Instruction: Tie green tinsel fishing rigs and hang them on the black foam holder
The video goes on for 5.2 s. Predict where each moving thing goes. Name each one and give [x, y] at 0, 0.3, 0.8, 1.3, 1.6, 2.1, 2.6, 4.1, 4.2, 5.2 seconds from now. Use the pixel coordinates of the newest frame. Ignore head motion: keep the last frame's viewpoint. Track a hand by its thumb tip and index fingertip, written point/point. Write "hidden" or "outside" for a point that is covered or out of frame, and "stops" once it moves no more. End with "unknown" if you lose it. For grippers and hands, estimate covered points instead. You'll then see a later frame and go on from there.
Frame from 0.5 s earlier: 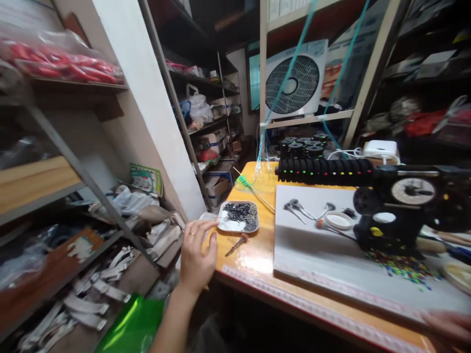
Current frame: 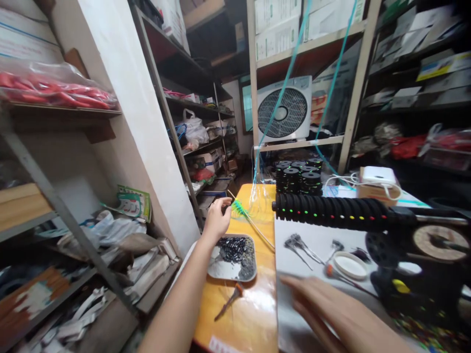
thin wooden stick with green tinsel rigs: [249, 220] [244, 214] [243, 211] [255, 228] [252, 225] [238, 215] [237, 213] [273, 250] [273, 250] [275, 254]
left hand: [229, 209]/[229, 203] [223, 205]/[223, 210] [225, 210]/[228, 201] [246, 223]/[250, 212] [240, 220]/[245, 215] [221, 212]/[225, 210] [222, 214]/[226, 213] [295, 261]/[280, 237] [294, 260]/[280, 238] [293, 258]/[282, 243]
right hand: [303, 306]/[279, 284] [254, 227]/[250, 222] [257, 222]/[254, 218] [290, 256]/[280, 238] [296, 256]/[285, 239] [302, 246]/[294, 230] [302, 248]/[300, 229] [326, 273]/[322, 263] [326, 274]/[320, 260] [318, 283]/[303, 258]

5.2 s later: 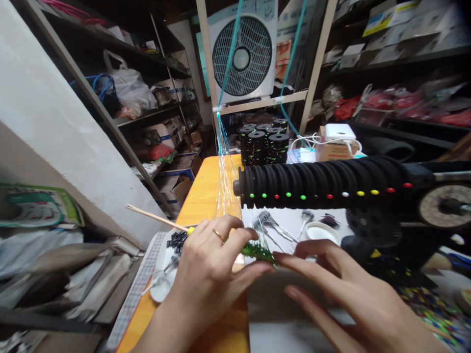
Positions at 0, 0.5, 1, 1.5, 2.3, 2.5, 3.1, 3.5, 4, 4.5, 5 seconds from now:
thin wooden stick with green tinsel rigs: [241, 249] [241, 249] [237, 239] [221, 237] [217, 242] [217, 242] [216, 243] [213, 241] [217, 245] [205, 225] [225, 234]
left hand: [267, 261]/[251, 242] [268, 261]/[251, 241] [241, 247]/[253, 228] [251, 265]/[253, 238] [231, 246]/[227, 241] [232, 248]/[228, 240] [232, 247]/[230, 241] [243, 258]/[232, 235] [236, 249]/[241, 236] [188, 220]/[198, 220] [207, 226]/[220, 228]
right hand: [300, 287]/[280, 257] [300, 287]/[283, 264] [308, 272]/[305, 256] [292, 269]/[283, 262] [294, 266]/[289, 268] [294, 270]/[291, 269] [283, 274]/[258, 248] [285, 275]/[281, 263] [275, 275]/[247, 242] [312, 252]/[290, 237] [279, 236]/[267, 230]

